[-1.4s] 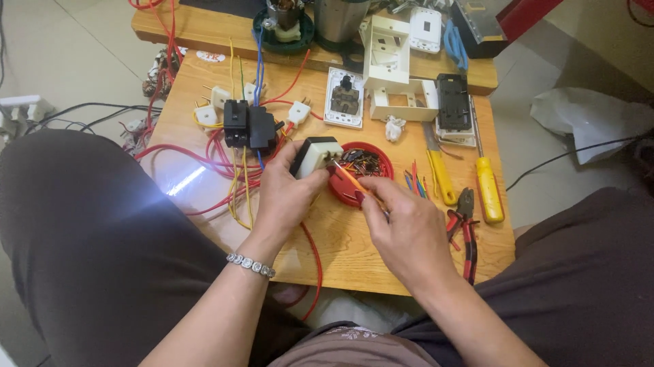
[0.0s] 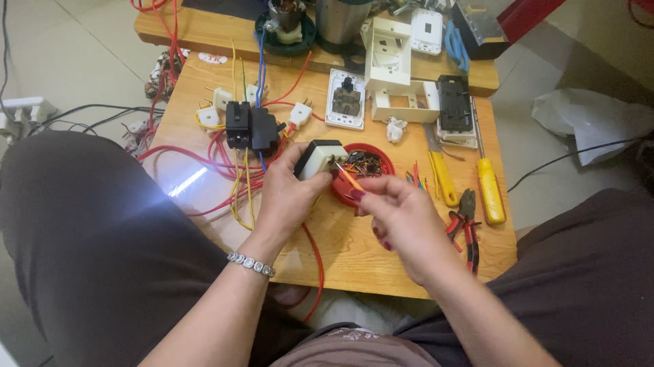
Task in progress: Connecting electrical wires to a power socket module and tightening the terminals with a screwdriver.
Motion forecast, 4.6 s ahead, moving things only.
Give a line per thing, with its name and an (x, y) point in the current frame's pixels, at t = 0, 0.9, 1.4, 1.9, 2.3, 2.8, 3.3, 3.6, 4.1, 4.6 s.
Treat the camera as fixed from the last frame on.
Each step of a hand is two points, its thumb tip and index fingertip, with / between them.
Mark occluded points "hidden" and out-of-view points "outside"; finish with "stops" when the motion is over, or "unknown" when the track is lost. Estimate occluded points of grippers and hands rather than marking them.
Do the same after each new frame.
white and black power socket module: (321, 160) (312, 154) (315, 157) (318, 155) (321, 154) (320, 159) (321, 159) (321, 158) (307, 171) (322, 163)
left hand: (327, 179)/(322, 150) (323, 174)/(315, 145) (324, 176)/(317, 147) (329, 176)/(322, 147) (331, 174)/(325, 145) (331, 179)/(325, 150) (329, 182)/(325, 152) (330, 174)/(322, 146) (286, 142)/(290, 149) (296, 140)/(299, 147)
right hand: (361, 199)/(360, 186) (359, 203)/(349, 179) (362, 190)/(351, 188) (363, 198)/(348, 178) (375, 189)/(366, 190) (373, 192)/(364, 191) (360, 199)/(352, 186) (360, 188)/(350, 178) (330, 193)/(331, 183) (313, 204)/(327, 191)

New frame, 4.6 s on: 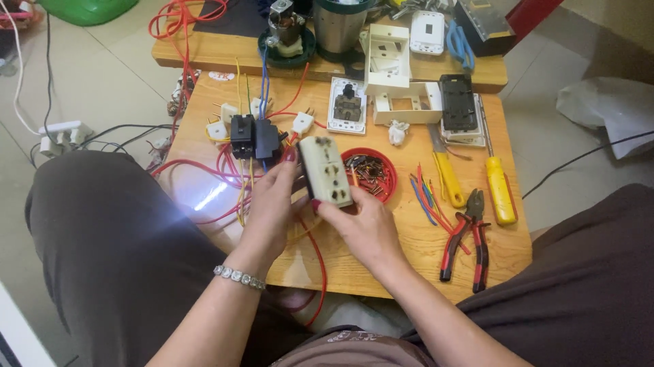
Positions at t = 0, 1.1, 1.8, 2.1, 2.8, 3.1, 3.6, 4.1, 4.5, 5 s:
white and black power socket module: (325, 172) (348, 153) (269, 157) (273, 158) (294, 167) (291, 173) stops
small orange screwdriver: (356, 180) (377, 171) (379, 169) (388, 169) (378, 168) (377, 169) stops
left hand: (296, 152)/(303, 158) (306, 156)/(329, 185) (279, 165)/(247, 148) (282, 172)/(256, 146) (274, 165)/(269, 162) (251, 168)/(234, 162) (228, 152)/(227, 134) (224, 153)/(228, 149) (195, 135)/(187, 138) (180, 113)/(190, 127)
right hand: (315, 213)/(331, 199) (330, 191)/(351, 189) (353, 197)/(361, 176) (362, 195)/(368, 175) (357, 197)/(357, 178) (357, 199)/(356, 180) (358, 201)/(356, 182) stops

